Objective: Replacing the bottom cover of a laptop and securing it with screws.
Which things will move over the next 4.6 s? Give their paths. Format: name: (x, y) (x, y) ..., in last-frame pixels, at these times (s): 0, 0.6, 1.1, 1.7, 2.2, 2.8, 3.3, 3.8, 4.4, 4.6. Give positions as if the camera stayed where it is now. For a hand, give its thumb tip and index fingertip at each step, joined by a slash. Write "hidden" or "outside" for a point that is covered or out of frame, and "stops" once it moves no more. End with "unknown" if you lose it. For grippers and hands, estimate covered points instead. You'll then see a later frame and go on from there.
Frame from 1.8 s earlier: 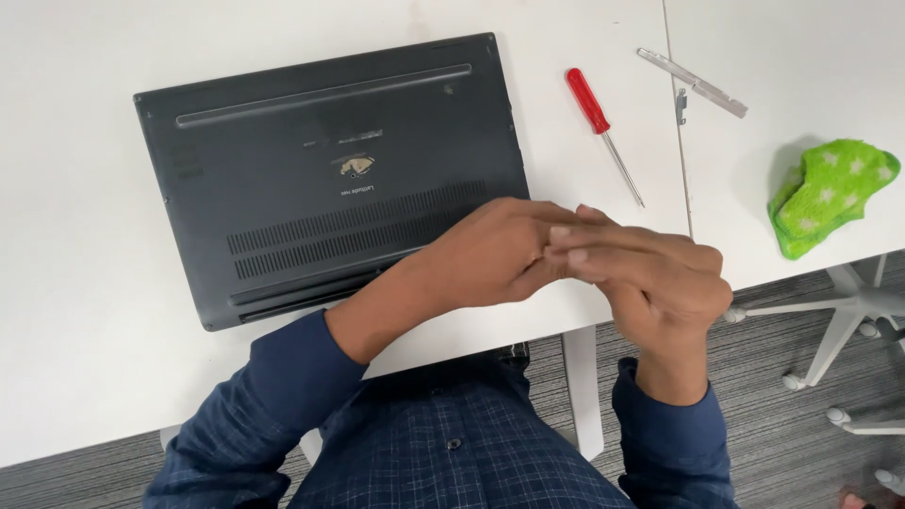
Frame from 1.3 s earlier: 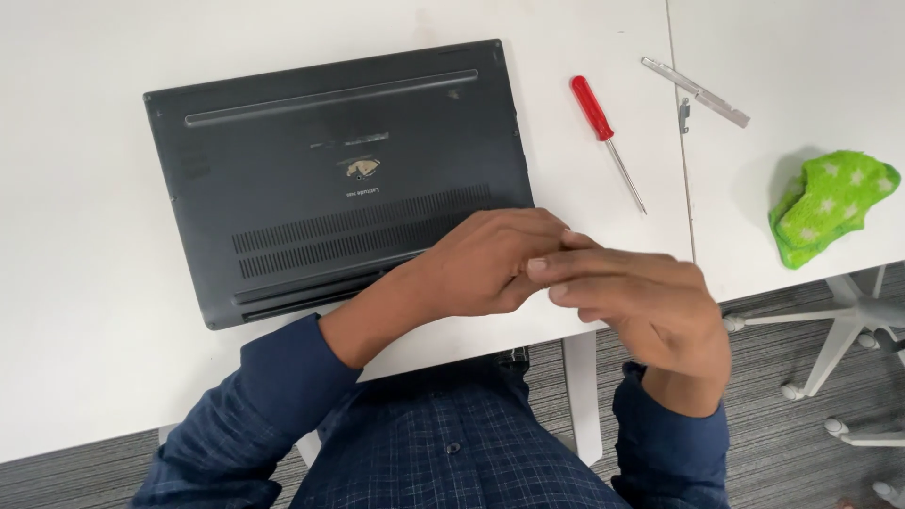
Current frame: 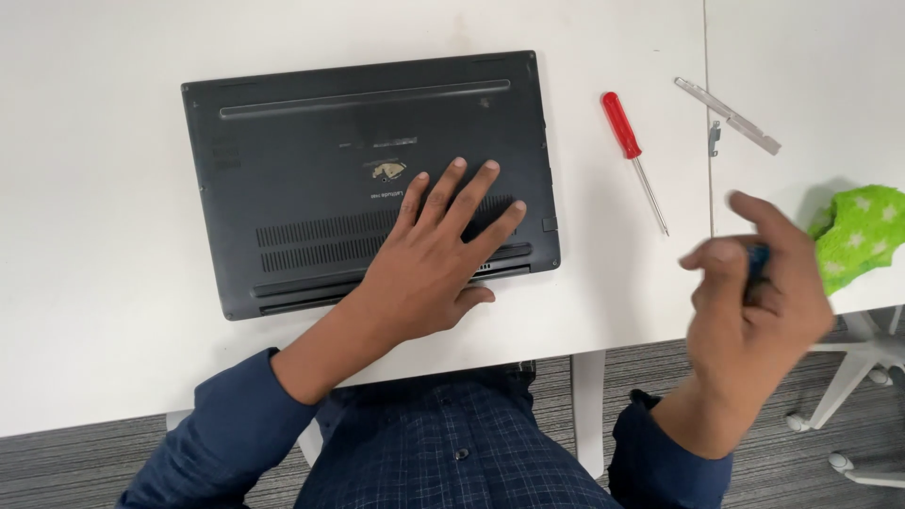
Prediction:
blue-handled screwdriver: (756, 257) (585, 266) (589, 321) (588, 225) (593, 219) (590, 222) (591, 224) (585, 225) (576, 227) (571, 227)
left hand: (487, 296)/(519, 208) (456, 153)/(382, 64) (485, 244)/(498, 172) (566, 251)/(570, 238) (571, 233)/(576, 227) (569, 232)/(572, 231) (568, 233)/(573, 230) (567, 234)/(568, 234) (555, 232)/(564, 234) (545, 229)/(565, 233)
right hand: (724, 226)/(740, 202) (559, 247)/(573, 211) (560, 320)/(543, 290) (600, 225)/(595, 191) (601, 207)/(651, 159) (595, 215)/(637, 177) (598, 215)/(637, 181) (592, 217)/(624, 180) (598, 224)/(614, 185) (604, 223)/(597, 213)

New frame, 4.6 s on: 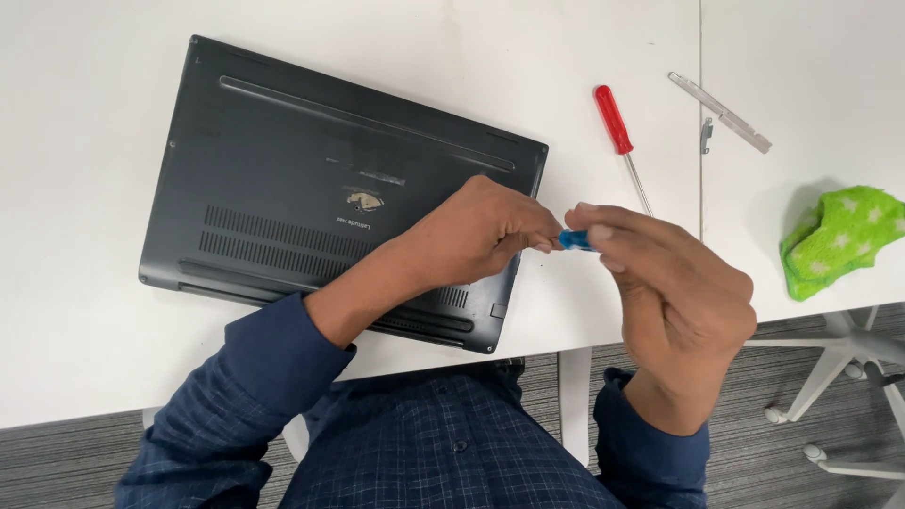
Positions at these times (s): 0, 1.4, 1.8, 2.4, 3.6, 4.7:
blue-handled screwdriver: (573, 239) (575, 243) (583, 241) (577, 241) (585, 241) (602, 151)
left hand: (538, 236)/(559, 240) (567, 253)/(599, 158) (582, 265)/(593, 122) (578, 262)/(596, 121) (575, 264)/(597, 114) (311, 278)/(293, 311)
right hand: (607, 235)/(601, 226) (586, 240)/(600, 227) (568, 243)/(623, 220) (560, 249)/(605, 220) (595, 233)/(606, 220) (552, 138)/(570, 114)

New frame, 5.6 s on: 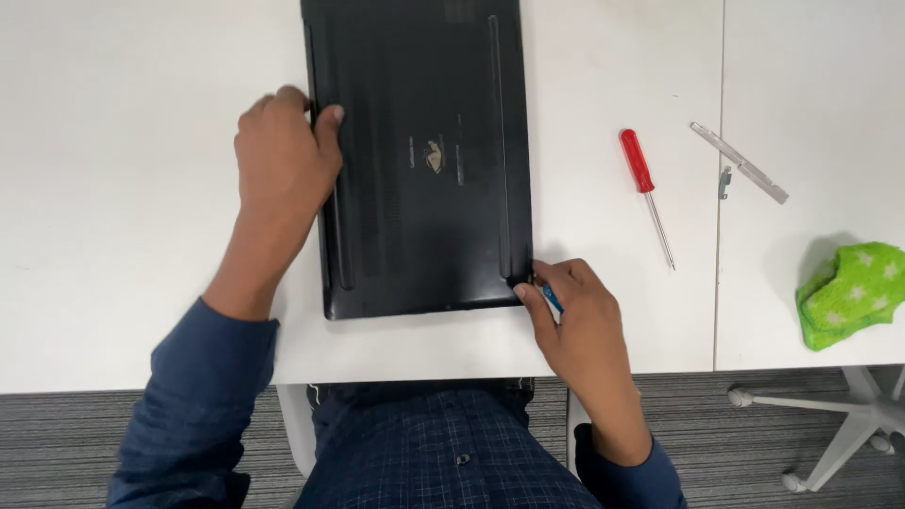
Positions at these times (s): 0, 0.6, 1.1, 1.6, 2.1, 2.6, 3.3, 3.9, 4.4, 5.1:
black laptop: (421, 148) (444, 157) stops
blue-handled screwdriver: (550, 296) (631, 301) (596, 311) (603, 313) (580, 318) (573, 322) (573, 322) (575, 323) (578, 328) (596, 327)
left hand: (337, 117)/(307, 124) (496, 318)/(511, 270) (498, 309)/(510, 267) (504, 311)/(513, 304) (554, 318)/(557, 311) (537, 306)/(561, 289) (552, 325)/(570, 319) (566, 335)/(578, 318) (545, 330)/(570, 323) (497, 304)/(536, 284)
right hand: (520, 286)/(533, 265) (663, 302)/(667, 280) (605, 314)/(610, 298) (613, 323)/(625, 300) (562, 330)/(603, 292) (583, 327)/(597, 311) (576, 338)/(581, 304) (568, 323)/(568, 316) (563, 344)/(572, 331) (612, 356)/(638, 344)

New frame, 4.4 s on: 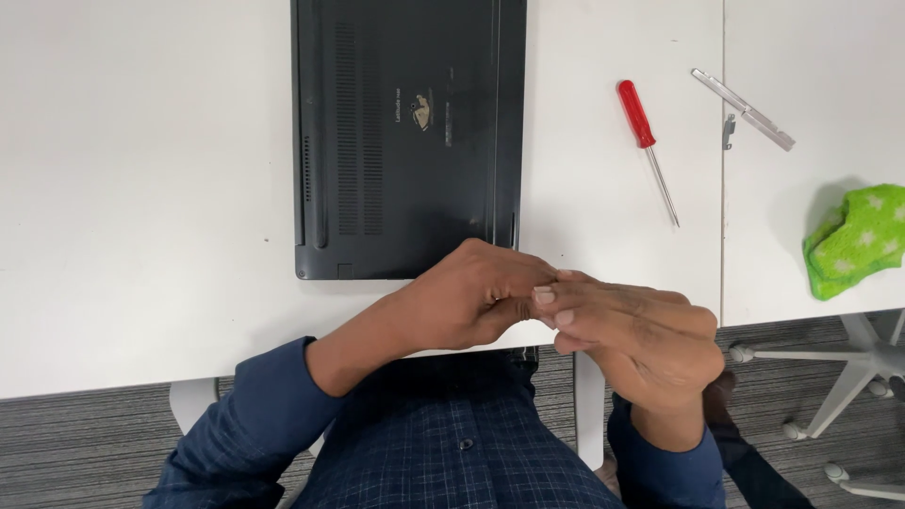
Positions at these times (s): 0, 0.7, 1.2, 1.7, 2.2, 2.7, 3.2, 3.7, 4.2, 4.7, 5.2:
blue-handled screwdriver: (574, 303) (594, 299) (583, 314) (583, 327) (593, 319) (603, 323) (617, 319) (605, 320) (607, 309) (615, 315) (603, 323)
left hand: (540, 306)/(566, 297) (491, 281)/(531, 257) (520, 258)/(521, 274) (526, 255)/(520, 273) (526, 259)/(524, 275) (526, 260)/(522, 276) (524, 254)/(518, 270) (536, 251)/(526, 272) (532, 251)/(532, 270) (521, 251)/(516, 275) (522, 259)/(525, 280)
right hand: (559, 320)/(567, 307) (612, 328)/(639, 314) (626, 356)/(610, 331) (583, 355)/(599, 329) (633, 354)/(617, 321) (609, 353)/(626, 326) (606, 323)/(638, 290) (635, 362)/(629, 336) (657, 365)/(627, 315) (606, 322)/(632, 319) (653, 393)/(620, 319)

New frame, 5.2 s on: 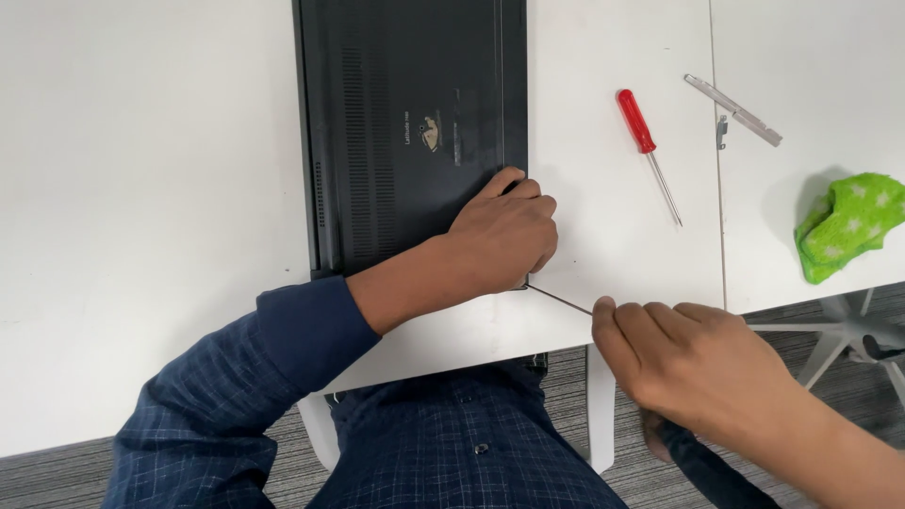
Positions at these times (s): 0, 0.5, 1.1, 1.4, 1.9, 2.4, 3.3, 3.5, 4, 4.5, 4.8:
blue-handled screwdriver: (597, 317) (608, 310) (616, 311) (596, 318) (609, 314) (594, 324) (600, 310) (591, 312) (599, 308) (591, 322) (598, 325)
left hand: (514, 258)/(518, 277) (518, 259)/(521, 275) (519, 265)/(522, 277) (521, 257)/(520, 277) (523, 255)/(525, 268) (525, 261)/(529, 275) (558, 299)/(553, 300) (572, 275)/(582, 277) (577, 253)/(583, 255) stops
right hand: (649, 383)/(613, 311) (597, 316)/(622, 310) (605, 321)/(637, 335) (646, 347)/(621, 308) (597, 316)/(628, 344) (629, 367)/(605, 324) (664, 362)/(641, 311) (625, 352)/(635, 326) (647, 351)/(646, 320) (606, 360)/(642, 361) (602, 352)/(655, 379)

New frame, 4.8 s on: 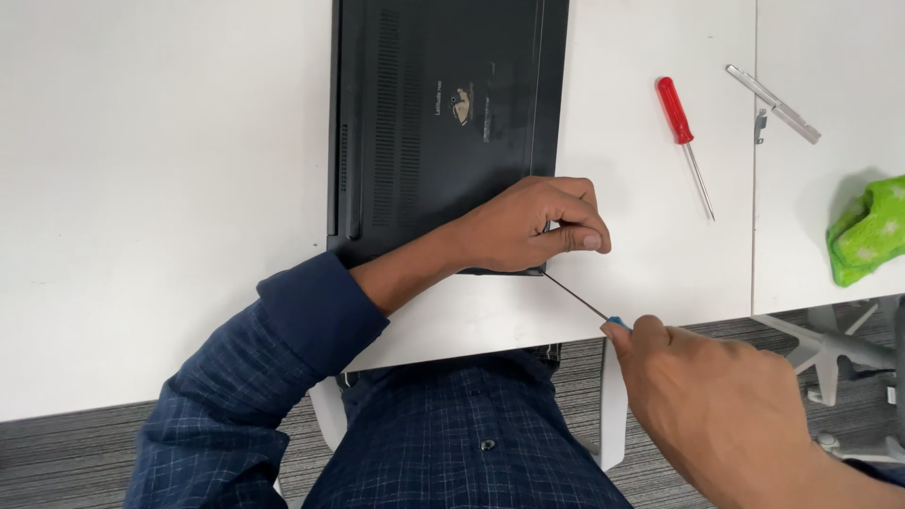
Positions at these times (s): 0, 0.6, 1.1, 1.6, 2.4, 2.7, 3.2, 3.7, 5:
black laptop: (445, 119) (445, 119) (430, 102) (435, 100) (495, 126) (495, 130) (491, 150) (476, 158) (480, 158)
blue-handled screwdriver: (612, 322) (667, 222) (606, 133) (605, 125) (623, 100) (669, 169) (698, 140) (666, 170) (595, 285)
red-handled screwdriver: (684, 143) (684, 143) (684, 143) (684, 143) (684, 143) (684, 143) (708, 94) (722, 73) (722, 73)
left hand: (602, 248)/(606, 251) (493, 167)/(497, 125) (359, 173)/(316, 125) (341, 167)/(330, 144) (365, 87)/(309, 18) (391, 90)/(338, 17) (386, 215)/(324, 197) (475, 300)/(474, 248) (473, 260)/(472, 268)
right hand: (616, 350)/(669, 380) (663, 236)/(677, 240) (572, 146)/(582, 159) (568, 142)/(583, 158) (587, 124)/(615, 113) (622, 181)/(683, 155) (651, 160)/(682, 143) (646, 177)/(666, 174) (609, 285)/(621, 272)

